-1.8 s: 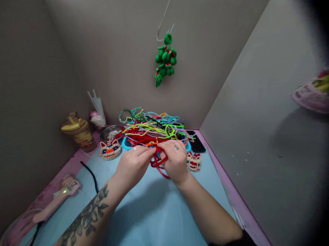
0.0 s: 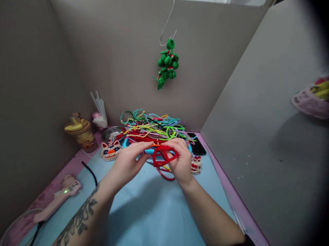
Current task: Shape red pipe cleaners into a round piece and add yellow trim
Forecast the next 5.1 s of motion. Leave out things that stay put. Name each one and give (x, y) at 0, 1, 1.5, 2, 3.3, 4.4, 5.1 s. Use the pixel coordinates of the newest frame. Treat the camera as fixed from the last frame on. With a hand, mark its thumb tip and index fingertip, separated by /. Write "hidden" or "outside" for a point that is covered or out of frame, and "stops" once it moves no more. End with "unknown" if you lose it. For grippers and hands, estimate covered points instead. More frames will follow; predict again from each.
red woven pipe cleaner piece: (162, 154) (158, 157) (157, 155) (159, 158) (157, 139) (153, 140) (162, 142)
left hand: (148, 153)/(155, 145) (150, 153)/(151, 153) (150, 153)/(156, 147) (150, 153)/(154, 144) (154, 150)/(147, 145) (152, 146)/(146, 136) (154, 146)/(156, 141)
right hand: (164, 147)/(161, 147) (160, 150)/(158, 149) (160, 150)/(159, 144) (165, 154)/(161, 154) (164, 145)/(161, 141) (157, 148)/(159, 149) (161, 149)/(158, 147)

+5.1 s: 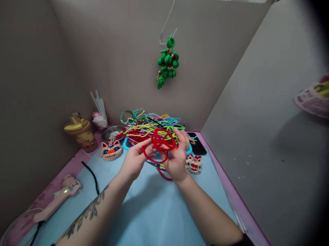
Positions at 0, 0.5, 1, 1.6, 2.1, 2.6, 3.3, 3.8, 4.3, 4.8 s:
red woven pipe cleaner piece: (162, 142) (159, 154) (158, 141) (152, 147) (153, 146) (154, 144) (152, 145) (153, 148) (157, 150) (157, 156)
left hand: (154, 146)/(155, 141) (158, 150)/(163, 147) (157, 152)/(152, 144) (155, 151)/(151, 140) (155, 151)/(152, 139) (155, 152)/(152, 136) (154, 151)/(152, 145) (155, 150)/(151, 145) (157, 151)/(154, 146) (158, 156)/(156, 151)
right hand: (160, 149)/(158, 147) (160, 157)/(154, 153) (158, 146)/(157, 143) (163, 145)/(162, 143) (164, 144)/(163, 144) (164, 149)/(161, 149) (162, 150)/(158, 148) (162, 150)/(156, 148) (161, 147)/(161, 148) (159, 154)/(159, 156)

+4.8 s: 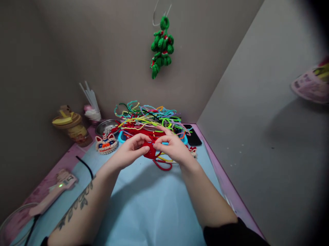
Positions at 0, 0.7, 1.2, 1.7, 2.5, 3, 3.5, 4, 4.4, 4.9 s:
red woven pipe cleaner piece: (151, 148) (150, 133) (149, 135) (148, 135) (147, 136) (147, 134) (148, 134) (147, 135) (146, 136) (149, 135)
left hand: (151, 148)/(150, 143) (148, 144)/(143, 135) (147, 143)/(143, 137) (147, 143)/(144, 138) (147, 143)/(146, 138) (146, 142)/(144, 137) (144, 141)/(143, 136) (145, 139)/(140, 136) (147, 140)/(138, 140) (151, 140)/(144, 141)
right hand: (153, 146)/(154, 148) (159, 134)/(157, 137) (154, 142)/(150, 141) (153, 141)/(152, 141) (154, 141)/(154, 142) (155, 138)/(153, 139) (157, 137)/(155, 137) (154, 141)/(151, 143) (152, 142)/(151, 142) (157, 137)/(156, 140)

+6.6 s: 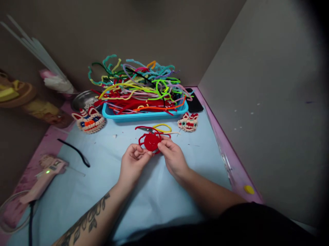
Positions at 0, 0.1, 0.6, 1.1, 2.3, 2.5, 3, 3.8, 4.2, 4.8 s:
red woven pipe cleaner piece: (151, 141) (151, 142) (151, 142) (151, 142) (149, 144) (150, 144) (150, 146) (146, 154) (150, 161) (148, 158)
left hand: (152, 152)/(141, 152) (152, 152)/(141, 153) (152, 152)/(141, 151) (151, 152)/(141, 153) (153, 151)/(141, 142) (152, 152)/(138, 137) (147, 157)/(147, 139) (154, 159)/(142, 138) (158, 169)/(148, 140) (152, 166)/(143, 136)
right hand: (158, 143)/(159, 149) (158, 144)/(158, 149) (158, 143)/(158, 148) (158, 144)/(158, 149) (156, 149)/(158, 153) (158, 146)/(159, 151) (159, 149)/(158, 151) (154, 153)/(153, 156) (160, 153)/(150, 157) (167, 155)/(158, 155)

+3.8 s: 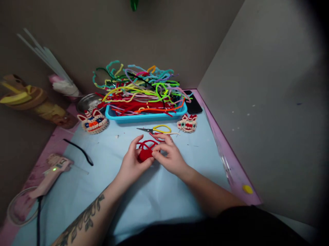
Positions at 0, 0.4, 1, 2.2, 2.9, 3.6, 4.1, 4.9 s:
red woven pipe cleaner piece: (146, 153) (150, 160) (148, 156) (144, 151) (148, 156) (145, 152) (139, 147) (144, 148)
left hand: (154, 157)/(143, 137) (157, 167)/(148, 140) (151, 164)/(143, 136) (149, 157)/(138, 136) (154, 159)/(146, 138) (148, 152)/(144, 139) (141, 145)/(133, 134) (147, 149)/(137, 135)
right hand: (153, 152)/(153, 155) (159, 152)/(150, 156) (166, 154)/(156, 153) (170, 149)/(161, 149) (159, 154)/(155, 154) (156, 161)/(148, 162) (157, 171)/(158, 174) (155, 156)/(152, 150)

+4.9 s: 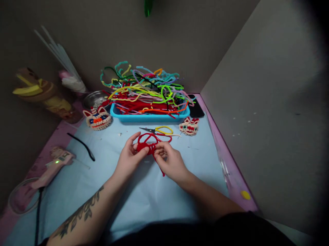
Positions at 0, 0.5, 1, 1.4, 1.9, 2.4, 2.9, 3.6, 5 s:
red woven pipe cleaner piece: (147, 146) (149, 149) (149, 151) (149, 152) (150, 152) (148, 146) (147, 147) (149, 146) (151, 155)
left hand: (150, 147)/(141, 133) (153, 151)/(143, 134) (154, 152)/(143, 134) (155, 154)/(144, 134) (157, 156)/(147, 136) (153, 150)/(146, 138) (154, 151)/(142, 139) (156, 151)/(143, 137) (157, 157)/(144, 135)
right hand: (157, 155)/(155, 149) (160, 151)/(155, 149) (158, 153)/(153, 151) (157, 153)/(156, 154) (158, 151)/(157, 153) (160, 151)/(157, 151) (157, 156)/(152, 155) (158, 150)/(157, 151) (156, 151)/(155, 149)

